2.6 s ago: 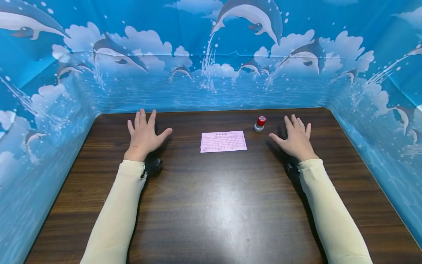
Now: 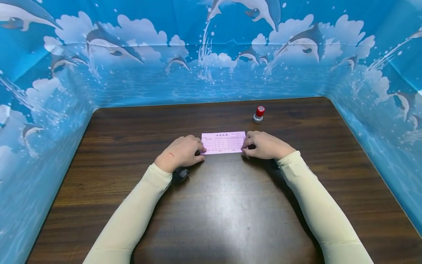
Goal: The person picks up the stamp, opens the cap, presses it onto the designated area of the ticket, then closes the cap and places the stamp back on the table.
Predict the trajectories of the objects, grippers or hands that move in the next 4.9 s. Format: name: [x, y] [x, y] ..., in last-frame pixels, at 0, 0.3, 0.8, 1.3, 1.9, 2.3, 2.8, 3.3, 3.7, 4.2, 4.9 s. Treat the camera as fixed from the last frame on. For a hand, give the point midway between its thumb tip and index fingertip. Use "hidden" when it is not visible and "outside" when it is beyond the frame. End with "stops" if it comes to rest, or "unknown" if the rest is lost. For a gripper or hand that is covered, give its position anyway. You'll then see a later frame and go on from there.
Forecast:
red and grey stamp: [260, 113] [260, 113] [260, 113] [259, 113] [259, 118] [259, 121] [250, 115] [232, 118] [227, 121] stops
round grey stamp cap: [257, 119] [257, 119] [257, 119] [256, 120] [256, 125] [256, 128] [242, 118] [221, 119] [217, 123] stops
left hand: [200, 155] [200, 154] [200, 134] [206, 125] [205, 131] [205, 130] [209, 126] stops
right hand: [238, 153] [238, 151] [248, 127] [255, 109] [256, 117] [255, 121] [248, 117] [231, 121] [227, 123] stops

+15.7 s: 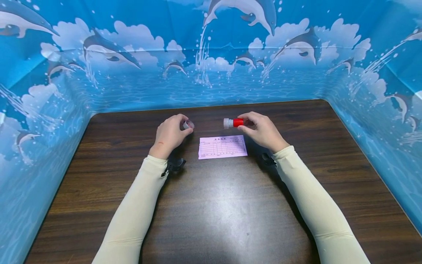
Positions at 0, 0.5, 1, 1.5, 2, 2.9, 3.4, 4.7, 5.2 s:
red and grey stamp: [234, 123] [234, 123] [237, 123] [239, 123] [240, 122] [241, 120] stops
left hand: [185, 125] [179, 126] [177, 128] [176, 128] [176, 128] [206, 143] [207, 147] [206, 144] [206, 144]
right hand: [234, 124] [235, 125] [236, 125] [240, 124] [240, 123] [241, 122] [240, 123] [242, 120] [240, 117]

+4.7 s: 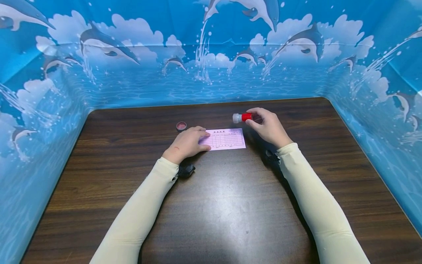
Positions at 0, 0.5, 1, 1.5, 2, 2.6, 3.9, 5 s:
red and grey stamp: [243, 117] [242, 116] [241, 123] [238, 132] [237, 134] stops
right hand: [243, 118] [240, 115] [238, 123] [234, 131] [232, 133] stops

